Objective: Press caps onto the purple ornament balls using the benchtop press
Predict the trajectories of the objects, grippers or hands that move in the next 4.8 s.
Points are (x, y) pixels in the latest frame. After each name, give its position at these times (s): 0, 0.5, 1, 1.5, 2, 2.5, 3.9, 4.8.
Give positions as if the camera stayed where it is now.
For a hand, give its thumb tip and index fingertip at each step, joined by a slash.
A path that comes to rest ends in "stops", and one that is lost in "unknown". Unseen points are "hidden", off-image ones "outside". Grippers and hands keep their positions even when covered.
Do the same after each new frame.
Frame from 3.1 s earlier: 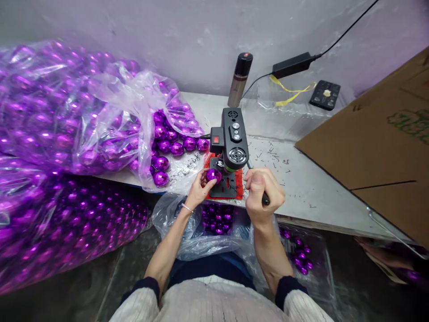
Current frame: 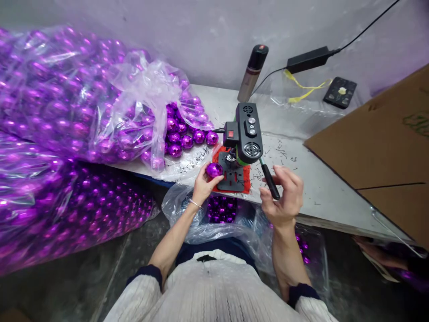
black press lever handle: (271, 182) (280, 189) (277, 194) (275, 197) (260, 200) (257, 199) (265, 193) (272, 193)
purple ornament ball: (213, 171) (212, 170) (224, 169) (232, 173) (233, 174) (232, 174) hidden hidden
purple ornament ball: (212, 139) (212, 139) (212, 139) (212, 139) (212, 139) (212, 139) (212, 141) (230, 169)
left hand: (223, 176)/(212, 163) (219, 173)/(211, 164) (229, 172)/(221, 164) (237, 183)/(230, 167) (236, 183)/(230, 167) (236, 183)/(230, 166) (217, 143)/(209, 135) (234, 178)/(227, 163)
right hand: (258, 188)/(276, 171) (264, 179)/(260, 175) (265, 176)/(259, 182) (264, 180)/(257, 185) (255, 191)/(248, 193) (257, 194)/(247, 193) (263, 180)/(255, 191) (268, 174)/(257, 186)

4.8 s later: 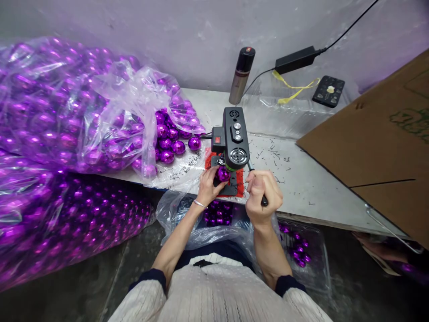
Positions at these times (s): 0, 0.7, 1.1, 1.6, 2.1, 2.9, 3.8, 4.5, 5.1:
black press lever handle: (263, 198) (256, 202) (249, 202) (245, 201) (255, 200) (260, 199) (258, 200) (249, 201) (256, 200)
purple ornament ball: (194, 143) (194, 143) (194, 143) (194, 143) (194, 143) (200, 170) (224, 176) stops
left hand: (227, 182)/(220, 167) (231, 184)/(225, 170) (231, 184)/(225, 171) (230, 182)/(224, 169) (221, 187)/(208, 167) (197, 166)/(203, 163) (230, 183)/(224, 168) stops
right hand: (254, 180)/(245, 193) (248, 189)/(241, 197) (246, 196)/(238, 199) (244, 196)/(236, 198) (250, 186)/(243, 196) (252, 183)/(245, 195) (249, 186)/(242, 195) (245, 196)/(238, 197) (251, 187)/(242, 194)

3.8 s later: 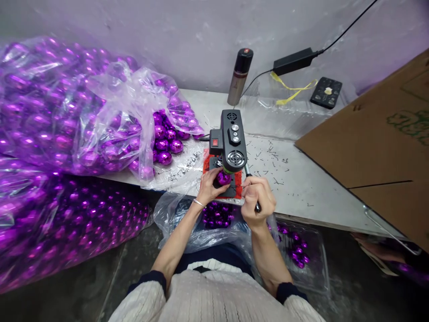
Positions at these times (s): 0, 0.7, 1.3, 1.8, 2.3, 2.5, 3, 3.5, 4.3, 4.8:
black press lever handle: (257, 203) (248, 204) (255, 202) (253, 202) (256, 202) (258, 200) (258, 201) (256, 203) (248, 204) (251, 204)
purple ornament ball: (164, 158) (164, 158) (164, 158) (161, 160) (179, 157) (197, 166) (219, 175) (224, 178) stops
left hand: (229, 185)/(223, 169) (229, 186)/(223, 170) (230, 187)/(223, 170) (181, 162)/(170, 152) (177, 157)/(174, 150) (192, 163)/(193, 160) (223, 182)/(217, 168) (228, 187)/(221, 170) stops
right hand: (248, 189)/(241, 197) (244, 199)/(237, 199) (250, 189)/(241, 197) (247, 190)/(239, 199) (248, 188)/(241, 198) (250, 185)/(243, 197) (249, 186)/(242, 196) (248, 190)/(241, 197) (245, 198)/(236, 201) (246, 192)/(238, 198)

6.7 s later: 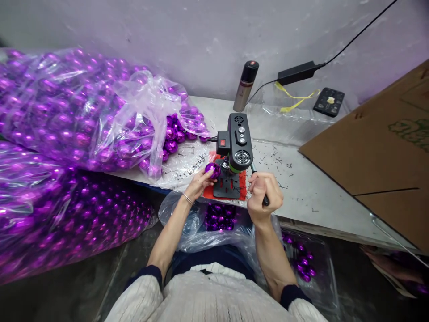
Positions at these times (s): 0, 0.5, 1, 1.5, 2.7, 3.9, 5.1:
black press lever handle: (264, 197) (263, 199) (255, 202) (252, 202) (257, 201) (263, 200) (253, 203)
purple ornament ball: (212, 171) (227, 178) (229, 179) (229, 179) hidden hidden hidden
purple ornament ball: hidden hidden hidden hidden (172, 138) (225, 176) (229, 179)
left hand: (216, 171)/(215, 168) (231, 188)/(226, 171) (233, 188)/(228, 171) (233, 188)/(227, 172) (179, 150)/(175, 139) (228, 185)/(222, 169) (234, 188)/(229, 172)
right hand: (257, 181)/(248, 192) (255, 183)/(248, 194) (249, 191)/(243, 197) (248, 196)/(241, 198) (251, 190)/(244, 197) (254, 184)/(247, 194) (250, 196)/(242, 199)

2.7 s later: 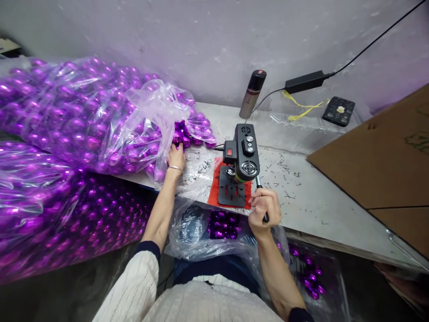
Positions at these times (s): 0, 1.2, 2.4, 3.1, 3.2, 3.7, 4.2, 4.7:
black press lever handle: (264, 212) (271, 211) (260, 213) (269, 212) (275, 208) (268, 212) (274, 209) (274, 210)
purple ornament ball: (178, 143) (230, 182) (234, 186) (234, 186) (232, 190) hidden hidden hidden
purple ornament ball: hidden (191, 176) (191, 176) (191, 176) (191, 176) (192, 175) (215, 186) (221, 182)
left hand: (184, 154)/(181, 143) (233, 192)/(227, 176) (239, 196)/(234, 179) (238, 196)/(234, 179) (236, 201)/(233, 184) (200, 176)/(190, 167) (209, 176)/(212, 177) (222, 181)/(214, 175)
right hand: (258, 200)/(251, 207) (262, 194)/(254, 204) (256, 206)/(248, 209) (262, 198)/(253, 206) (266, 193)/(256, 204) (260, 197)/(253, 206) (266, 190)/(257, 204) (265, 191)/(256, 204)

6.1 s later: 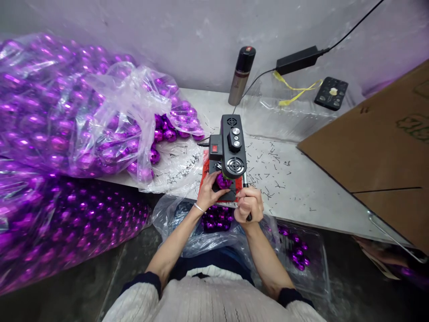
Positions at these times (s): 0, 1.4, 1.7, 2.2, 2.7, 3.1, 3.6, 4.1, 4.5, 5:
black press lever handle: (248, 210) (253, 209) (252, 209) (253, 209) (256, 211) (258, 211) (260, 211) (249, 211) (248, 210) (243, 208)
purple ornament ball: hidden hidden (152, 154) (173, 155) (206, 171) (218, 176) (223, 180) stops
left hand: (231, 189)/(223, 173) (210, 194)/(203, 177) (164, 160)/(159, 149) (173, 149)/(171, 150) (208, 171)/(203, 166) (225, 184)/(216, 168) (231, 188)/(223, 173) stops
right hand: (244, 202)/(236, 204) (248, 196)/(241, 206) (247, 196)/(239, 206) (248, 195)/(241, 206) (248, 193)/(242, 205) (248, 193)/(241, 203) (249, 193)/(242, 203) (244, 200)/(237, 204) (243, 203)/(235, 203) (240, 203)/(233, 204)

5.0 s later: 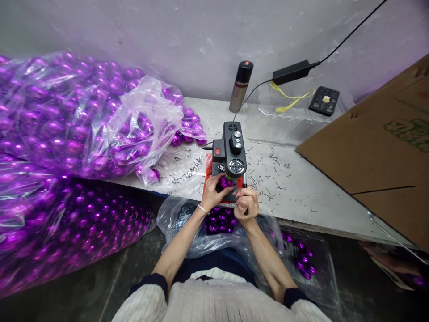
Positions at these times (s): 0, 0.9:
black press lever handle: (245, 207) (255, 206)
left hand: (233, 188)/(227, 176) (201, 149)/(198, 139)
right hand: (243, 202)/(236, 203) (250, 194)/(243, 203)

